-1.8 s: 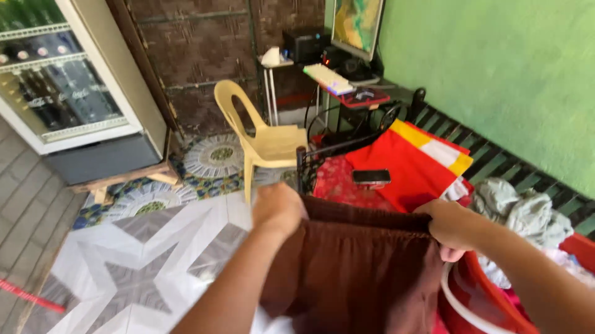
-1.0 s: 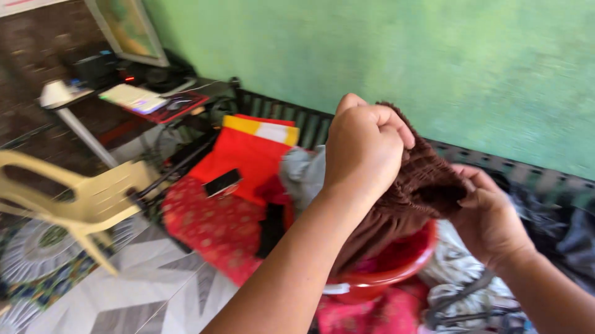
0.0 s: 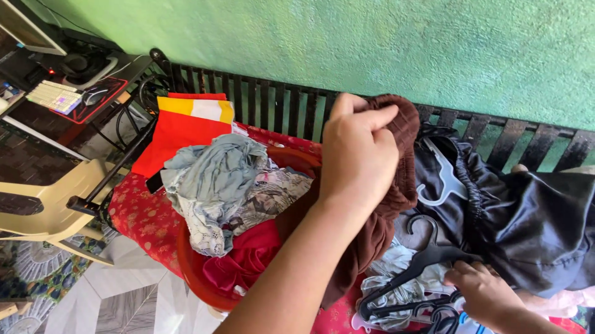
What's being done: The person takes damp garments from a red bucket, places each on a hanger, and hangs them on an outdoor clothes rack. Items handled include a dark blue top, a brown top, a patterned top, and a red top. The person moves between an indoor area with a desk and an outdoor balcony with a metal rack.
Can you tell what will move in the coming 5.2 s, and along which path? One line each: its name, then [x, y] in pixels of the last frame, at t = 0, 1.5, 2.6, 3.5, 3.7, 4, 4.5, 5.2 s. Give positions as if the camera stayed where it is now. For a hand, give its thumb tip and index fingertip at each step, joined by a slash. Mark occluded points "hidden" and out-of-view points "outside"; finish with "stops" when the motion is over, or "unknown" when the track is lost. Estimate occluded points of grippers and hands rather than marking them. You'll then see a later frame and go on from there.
brown shorts: [377, 213] [445, 244] [355, 140] [365, 154] [356, 125] [312, 134] outside outside
blue plastic hanger: [470, 325] outside [521, 208] outside outside outside [55, 221] hidden
translucent white hanger: hidden outside [511, 198] [507, 203] stops
left hand: [381, 122]/[393, 107] [437, 203]/[446, 185] [307, 66]/[308, 38] [352, 22]/[347, 5] outside outside [100, 128]/[143, 144] unknown
right hand: [469, 306]/[448, 284] [473, 319]/[465, 303] [561, 167]/[592, 169] outside outside outside unknown

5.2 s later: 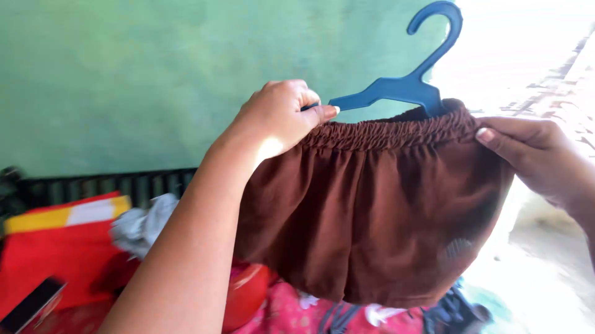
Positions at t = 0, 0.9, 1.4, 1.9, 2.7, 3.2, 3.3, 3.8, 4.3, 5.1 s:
brown shorts: [367, 209] hidden hidden outside outside hidden hidden hidden outside hidden
left hand: [336, 111]/[313, 113] outside outside outside outside outside outside outside outside [236, 240]/[204, 230]

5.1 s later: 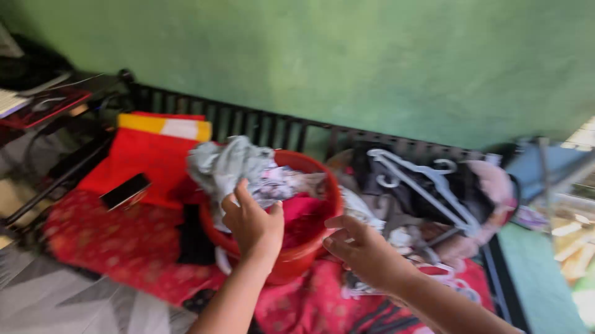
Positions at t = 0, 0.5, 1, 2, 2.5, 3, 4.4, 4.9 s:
newspaper-print shorts: [288, 184] [288, 184] [288, 184] [306, 174] [313, 161] [319, 149] [114, 199] outside
pale grey-green garment: [228, 167] [228, 167] [292, 152] [296, 166] stops
striped garment: hidden hidden hidden [275, 195] [272, 186] hidden [245, 195] [245, 195]
light blue garment: hidden hidden hidden [248, 188] [244, 162] [232, 188] hidden [231, 218]
left hand: [283, 202]/[254, 181] [237, 216]/[225, 198] [254, 203]/[229, 188] [262, 199]/[229, 187] [244, 174]/[243, 170] [255, 209]/[250, 195] [51, 108]/[69, 115] outside
right hand: [328, 238]/[328, 225] [227, 187]/[195, 134] [320, 158]/[310, 138] [308, 157]/[309, 159] unknown

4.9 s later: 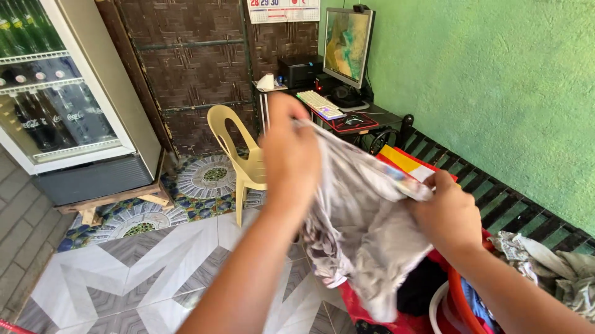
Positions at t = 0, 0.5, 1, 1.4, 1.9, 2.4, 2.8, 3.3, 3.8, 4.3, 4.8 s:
newspaper-print shorts: [363, 223] [306, 224] [348, 225] [400, 229] [422, 278] outside outside outside outside outside outside
left hand: [299, 120]/[299, 115] [212, 126]/[221, 140] [249, 161]/[258, 162] [287, 150]/[305, 148] [366, 154]/[369, 138] outside outside outside outside outside outside
right hand: [405, 200]/[431, 185] [422, 188]/[411, 178] [474, 162]/[462, 160] [582, 163]/[569, 159] [587, 209]/[573, 211] outside outside outside outside outside outside

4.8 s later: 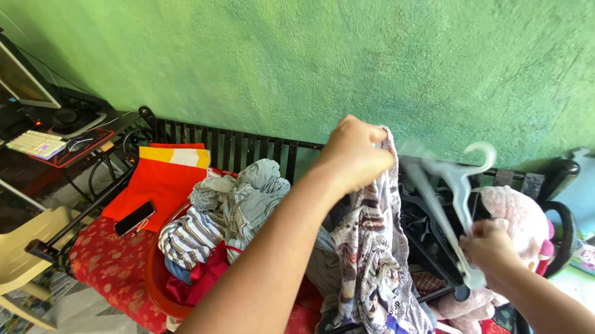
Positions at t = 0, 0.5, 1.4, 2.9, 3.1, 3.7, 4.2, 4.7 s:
translucent white hanger: [453, 190] [505, 151] outside hidden hidden hidden hidden hidden
newspaper-print shorts: [377, 250] [395, 227] outside hidden hidden hidden hidden hidden
left hand: [386, 162]/[388, 144] [387, 73]/[383, 83] [252, 278]/[263, 278] unknown
right hand: [460, 239]/[463, 232] [435, 236]/[431, 230] outside unknown

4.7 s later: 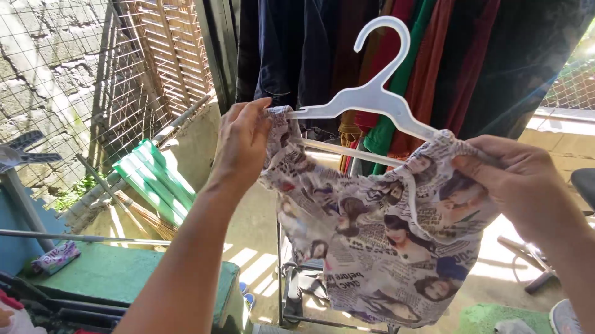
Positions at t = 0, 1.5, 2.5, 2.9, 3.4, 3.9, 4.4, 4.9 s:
translucent white hanger: [370, 102] [326, 136] [380, 76] [370, 54] outside outside outside outside
newspaper-print shorts: [381, 232] [355, 246] [380, 172] [355, 140] [344, 74] [340, 58] [345, 21] [353, 28]
left hand: [267, 120]/[268, 100] [308, 146]/[298, 141] [367, 32]/[370, 35] [373, 24]/[382, 39] [370, 19]/[357, 32] [377, 23]/[369, 36] [373, 16]/[364, 16] [371, 37]/[360, 31]
right hand: [457, 160]/[444, 155] [417, 194]/[409, 197] [408, 141]/[396, 142] [380, 110]/[374, 115] [368, 32]/[364, 37] [366, 15]/[362, 19] outside outside

